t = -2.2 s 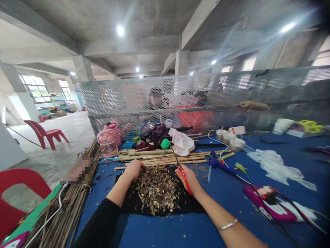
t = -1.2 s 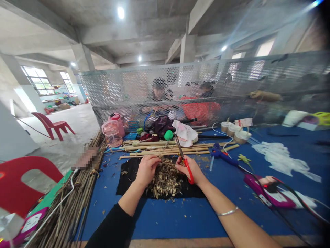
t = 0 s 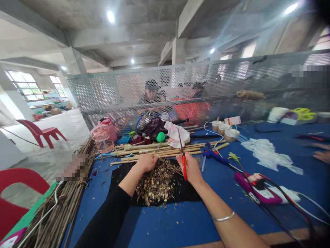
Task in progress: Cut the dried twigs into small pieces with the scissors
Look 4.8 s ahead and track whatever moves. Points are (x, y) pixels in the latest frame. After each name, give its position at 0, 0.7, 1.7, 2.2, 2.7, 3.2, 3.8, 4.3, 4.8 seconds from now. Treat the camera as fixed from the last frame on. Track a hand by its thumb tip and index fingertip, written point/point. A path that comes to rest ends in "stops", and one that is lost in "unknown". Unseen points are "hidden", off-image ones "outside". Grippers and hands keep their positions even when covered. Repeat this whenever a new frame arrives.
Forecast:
scissors with red and yellow handles: (183, 155) (181, 158) (169, 177) (167, 179) stops
bunch of thin dried twigs: (164, 164) (160, 166) (148, 162) (151, 166) (153, 167) (152, 166) (153, 166) (153, 165) (151, 164)
left hand: (158, 157)/(156, 162) (153, 166)/(154, 162) (144, 159)/(144, 158) (148, 164)/(147, 165) (149, 165)/(141, 167) (149, 167)/(141, 168) (147, 164)/(148, 164) (151, 167)/(151, 161) (146, 164)/(149, 163)
right hand: (178, 156)/(181, 161) (174, 158)/(178, 163) (161, 172)/(167, 190) (160, 176)/(173, 190) (157, 180)/(167, 197) (159, 181)/(173, 195) (162, 176)/(171, 194) (162, 174)/(168, 192) (163, 174)/(169, 192)

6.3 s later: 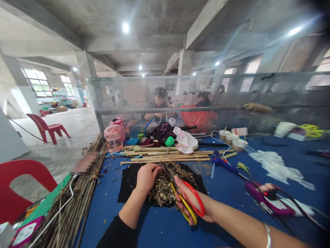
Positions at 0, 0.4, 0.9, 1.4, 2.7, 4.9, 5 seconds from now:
scissors with red and yellow handles: (179, 185) (179, 183) (177, 183) (177, 187) (187, 188) (203, 196) (203, 194)
bunch of thin dried twigs: (164, 167) (162, 167) (163, 169) (163, 169) (176, 171) stops
left hand: (159, 167)/(160, 168) (156, 167)/(159, 166) (160, 170)/(162, 171) (160, 168)/(161, 168) (149, 174)/(150, 162) (158, 169)/(150, 159) (166, 177)/(157, 161)
right hand: (175, 176)/(179, 199) (176, 177)/(181, 197) (174, 177)/(179, 197) (175, 179)/(180, 203) (185, 185)/(191, 204) (201, 199)/(201, 215) (201, 199)/(201, 213)

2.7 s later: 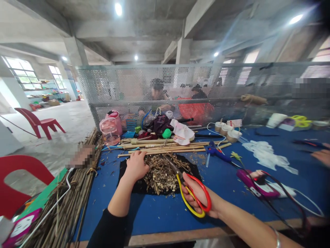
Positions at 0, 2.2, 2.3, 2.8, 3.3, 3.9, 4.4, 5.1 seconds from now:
scissors with red and yellow handles: (183, 178) (199, 184) (199, 183) (202, 184) (202, 183) (175, 149) (180, 151) (188, 148)
bunch of thin dried twigs: (168, 161) (168, 161) (168, 161) (184, 165) (183, 152) (157, 156) (172, 155) (170, 159)
left hand: (147, 166)/(147, 155) (155, 161)/(148, 152) (163, 168)/(154, 153) (176, 167)/(175, 160) (174, 148)/(177, 150) (152, 147)/(155, 152) (169, 163)/(167, 166) (156, 153)/(155, 156)
right hand: (181, 175)/(186, 192) (196, 187)/(196, 201) (197, 187)/(196, 200) (201, 186)/(199, 199) (200, 187)/(198, 200) (168, 154)/(174, 159) (168, 157)/(173, 159) (177, 152)/(182, 153)

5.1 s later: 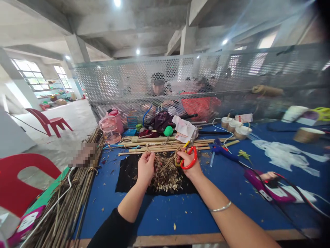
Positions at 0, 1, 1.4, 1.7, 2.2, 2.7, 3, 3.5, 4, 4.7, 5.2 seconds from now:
scissors with red and yellow handles: (190, 146) (179, 155) (173, 157) (178, 155) (175, 157) (180, 152) (175, 155) (173, 157) (178, 153) (174, 156) (189, 174)
bunch of thin dried twigs: (166, 161) (163, 164) (164, 162) (159, 164) (162, 166) (162, 163) (161, 162) (160, 161) (163, 162) (163, 161) (152, 155)
left hand: (155, 152)/(154, 155) (159, 155)/(155, 159) (167, 162)/(163, 157) (161, 158)/(159, 157) (159, 155)/(158, 158) (156, 153)/(156, 155) (156, 154)/(155, 154) (159, 155)/(159, 158) (159, 155)/(161, 158) (162, 159)/(159, 158) (150, 155)/(149, 152)
right hand: (177, 151)/(182, 152) (170, 158)/(175, 160) (166, 165)/(172, 164) (176, 160)/(181, 161) (165, 164)/(172, 162) (169, 158)/(175, 158) (166, 162)/(171, 162) (165, 167)/(170, 164) (166, 159)/(173, 160) (165, 160)/(170, 162) (180, 174)/(190, 187)

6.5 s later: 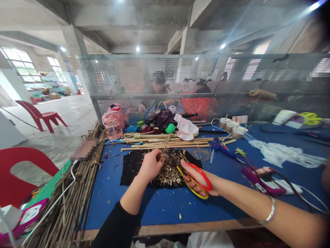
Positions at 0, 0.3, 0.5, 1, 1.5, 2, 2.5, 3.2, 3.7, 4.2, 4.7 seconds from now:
scissors with red and yellow handles: (185, 167) (189, 172) (184, 169) (186, 172) (183, 172) (184, 171) (183, 173) (183, 173) (185, 174) (182, 172) (182, 173)
bunch of thin dried twigs: (164, 150) (158, 148) (162, 149) (160, 149) (163, 151) (165, 153) (166, 152) (164, 147) (161, 146) (170, 152) (167, 150)
right hand: (181, 160)/(188, 179) (184, 160)/(190, 183) (182, 161)/(188, 183) (183, 162)/(190, 183) (181, 162)/(187, 182) (181, 164)/(187, 183) (178, 165)/(185, 184) (180, 165)/(186, 184) (183, 166)/(189, 186) (182, 163)/(186, 185) (183, 165)/(185, 187)

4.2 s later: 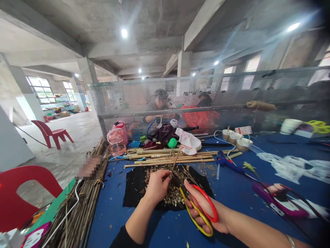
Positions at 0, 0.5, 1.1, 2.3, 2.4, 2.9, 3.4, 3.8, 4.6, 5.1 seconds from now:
scissors with red and yellow handles: (186, 191) (186, 193) (185, 194) (185, 196) (185, 196) (185, 196) (187, 192) (187, 181) (188, 177) (187, 175)
bunch of thin dried twigs: (173, 169) (169, 166) (174, 169) (170, 169) (171, 169) (172, 169) (162, 164) (172, 172) (173, 176) (173, 178)
left hand: (169, 178)/(173, 175) (166, 175)/(169, 172) (169, 179)/(172, 176) (169, 178)/(172, 179) (170, 179)/(173, 179) (171, 176)/(171, 176) (169, 169)/(166, 171) (177, 177)/(171, 174) (174, 173)/(171, 169) (174, 175)/(172, 182)
right hand: (186, 181)/(191, 206) (186, 183)/(190, 208) (182, 186)/(190, 209) (183, 188)/(189, 210) (184, 188)/(188, 209) (183, 189)/(190, 211) (184, 189)/(191, 209) (174, 188)/(181, 189) (174, 184)/(178, 184) (175, 182)/(178, 181)

